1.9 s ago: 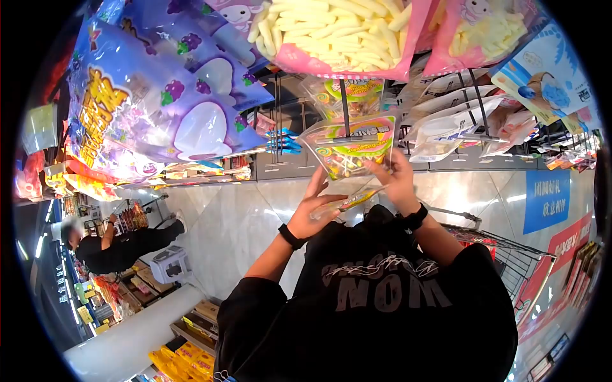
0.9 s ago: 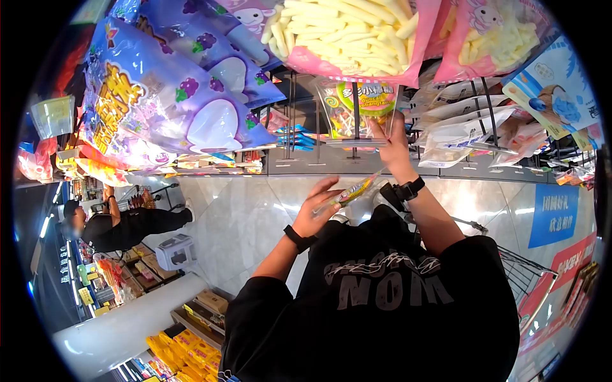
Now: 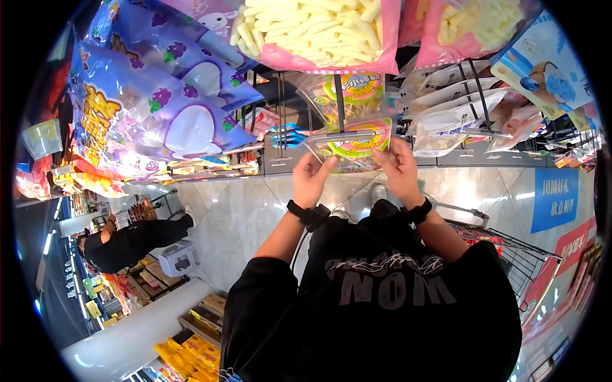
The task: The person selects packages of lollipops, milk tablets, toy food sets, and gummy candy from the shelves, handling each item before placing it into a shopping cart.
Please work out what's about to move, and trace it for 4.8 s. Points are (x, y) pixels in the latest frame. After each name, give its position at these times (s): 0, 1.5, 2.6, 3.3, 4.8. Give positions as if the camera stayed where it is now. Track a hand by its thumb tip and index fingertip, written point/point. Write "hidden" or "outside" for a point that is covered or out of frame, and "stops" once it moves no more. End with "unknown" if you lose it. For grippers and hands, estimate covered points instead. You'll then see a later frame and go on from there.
clear pink-green lollipop bag: (352, 148) (347, 102) (352, 94) stops
clear pink-green lollipop bag: hidden hidden (424, 272) (425, 247) (302, 287)
left hand: (333, 159)/(330, 151) (319, 173)/(309, 153) (352, 282)/(359, 273) (383, 307)/(387, 298) (294, 300)/(297, 288)
right hand: (376, 155)/(380, 140) (369, 113)/(387, 96) (437, 299)/(446, 297) (430, 260)/(430, 259) (312, 301)/(315, 294)

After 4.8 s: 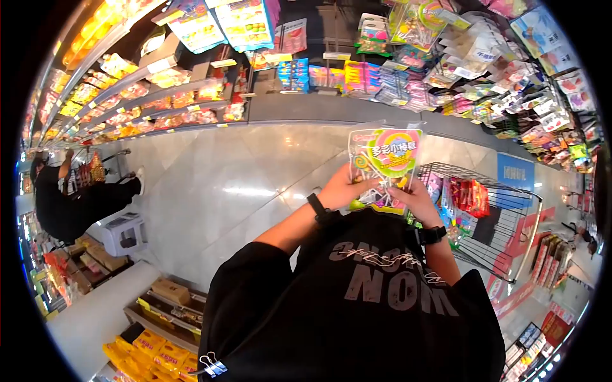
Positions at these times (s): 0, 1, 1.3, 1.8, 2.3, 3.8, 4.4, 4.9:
clear pink-green lollipop bag: (383, 167) (428, 68) (431, 49) (433, 45) (435, 30) (422, 30) stops
left hand: (377, 184)/(380, 167) (427, 71)/(421, 66) (429, 47)/(422, 38) (424, 39)/(420, 31) (422, 27)/(418, 25) (464, 175)/(462, 167) (429, 199)/(428, 191) (418, 202)/(417, 194)
right hand: (390, 191)/(390, 185) (448, 79)/(446, 75) (447, 60)/(446, 55) (443, 55)/(443, 50) (438, 44)/(445, 40) (449, 212)/(447, 216) (420, 211)/(424, 216) (430, 206)/(431, 212)

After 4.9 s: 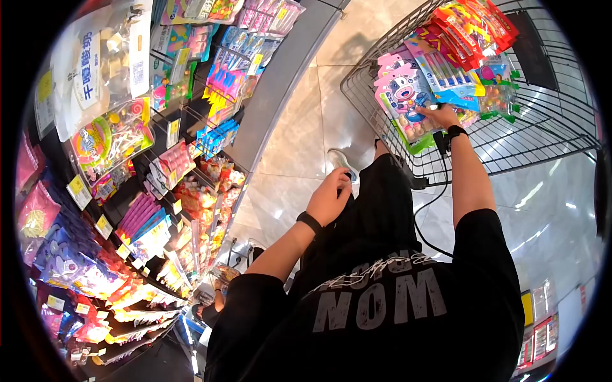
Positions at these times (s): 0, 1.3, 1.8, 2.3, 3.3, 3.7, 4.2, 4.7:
cow-print milk tablet bag: hidden (297, 192) (209, 272) (203, 279) (195, 277) (201, 276) (209, 239) (222, 249)
cow-print milk tablet bag: (405, 99) (360, 184) (221, 266) (208, 273) (230, 300) (240, 297) (238, 300) (247, 310)
left hand: (351, 188)/(347, 171) (303, 243)/(313, 206) (233, 302)/(222, 279) (228, 299)/(217, 285) (237, 312)/(231, 302) (242, 309)/(238, 297) (249, 309)/(243, 299) (268, 326)/(260, 316)
right hand: (419, 111)/(437, 103) (370, 228)/(372, 185) (234, 292)/(227, 273) (215, 296)/(208, 282) (216, 298)/(213, 286) (231, 299)/(228, 291) (269, 278)/(261, 263) (268, 272)/(260, 256)

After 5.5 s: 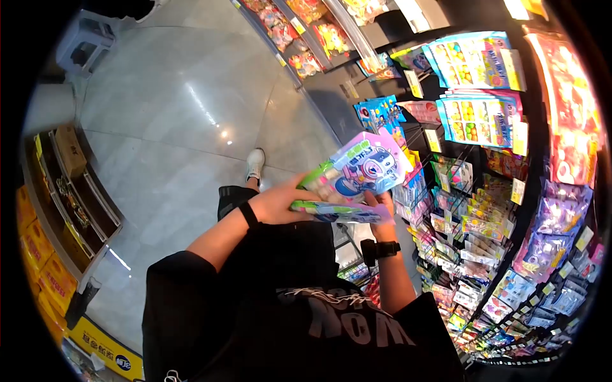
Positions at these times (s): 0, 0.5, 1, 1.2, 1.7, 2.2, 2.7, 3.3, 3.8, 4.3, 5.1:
cow-print milk tablet bag: (361, 169) (360, 128) (388, 97) (390, 92) (391, 88) (391, 85) (409, 77) (418, 68) stops
cow-print milk tablet bag: (342, 210) (346, 154) (374, 119) (377, 113) (380, 107) (373, 104) (353, 121) (373, 93) (388, 90) (391, 89) (393, 86)
left hand: (308, 219)/(320, 201) (316, 162)/(323, 150) (348, 124)/(353, 114) (352, 118)/(356, 109) (355, 112)/(359, 105) (350, 113)/(354, 105) (328, 135)/(336, 127) (354, 113)/(352, 107) (370, 101)/(365, 90) stops
right hand: (367, 192)/(368, 182) (367, 148)/(368, 144) (393, 116)/(395, 110) (396, 111)/(399, 106) (398, 106)/(401, 102) (402, 96)/(401, 94) (416, 93)/(416, 92) (396, 116)/(392, 111) (397, 113)/(402, 111) (394, 115)/(403, 114) (398, 111)/(406, 110)

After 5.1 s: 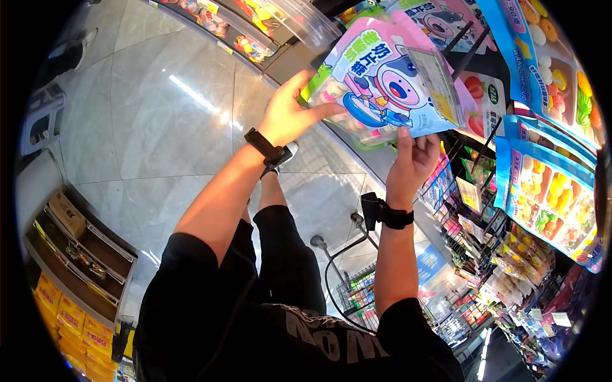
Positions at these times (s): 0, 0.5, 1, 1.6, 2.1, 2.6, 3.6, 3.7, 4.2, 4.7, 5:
cow-print milk tablet bag: (382, 82) (385, 71) (420, 30) (408, 27) stops
cow-print milk tablet bag: hidden hidden hidden hidden hidden (395, 319) (368, 262) (371, 265) (381, 283) (394, 331) (394, 361)
left hand: (337, 110)/(329, 82) (340, 95)/(328, 66) (379, 38)/(357, 10) (310, 189)/(303, 147) (311, 298)/(324, 279) (376, 328)/(383, 320) (357, 327)/(360, 319) (353, 327)/(357, 318) (344, 327)/(348, 318) (361, 350)/(373, 338) outside/(391, 381)
right hand: (401, 131)/(419, 125) (411, 114)/(420, 112) (426, 75)/(436, 67) (352, 220)/(375, 197) (335, 319)/(345, 314) (372, 336)/(373, 333) (360, 275)/(350, 268) (361, 277)/(355, 271) (374, 293)/(371, 288) (383, 349)/(384, 340) (380, 380)/(388, 364)

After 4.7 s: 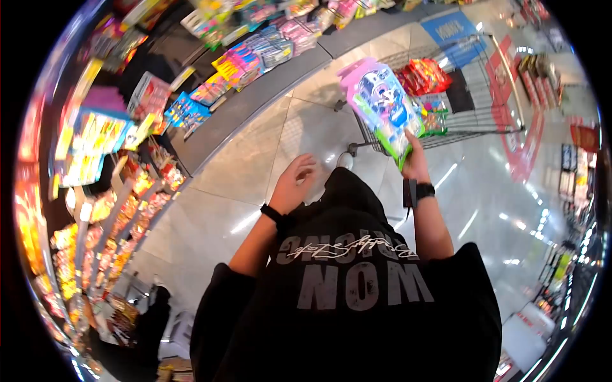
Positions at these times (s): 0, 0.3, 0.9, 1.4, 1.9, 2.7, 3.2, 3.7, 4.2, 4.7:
cow-print milk tablet bag: (384, 107) (271, 152) (217, 175) (219, 163) (162, 170) (160, 180) (192, 188) (176, 175) (194, 150) (163, 134)
cow-print milk tablet bag: hidden (229, 99) (156, 185) (151, 164) (155, 227) (163, 236) (127, 177) (154, 217) (169, 229) (165, 188)
left hand: (316, 177)/(311, 155) (275, 216)/(266, 173) (191, 223)/(181, 203) (184, 207)/(180, 182) (164, 228)/(161, 204) (175, 253)/(162, 217) (173, 235)/(148, 219) (162, 219)/(161, 212) (174, 238)/(174, 235) (169, 198)/(165, 194)
right hand: (407, 132)/(401, 124) (318, 179)/(315, 152) (239, 198)/(233, 158) (228, 202)/(228, 166) (209, 248)/(183, 240) (201, 252)/(156, 230) (211, 233)/(199, 190) (184, 182)/(178, 169) (195, 153)/(195, 149) (164, 152)/(165, 149)

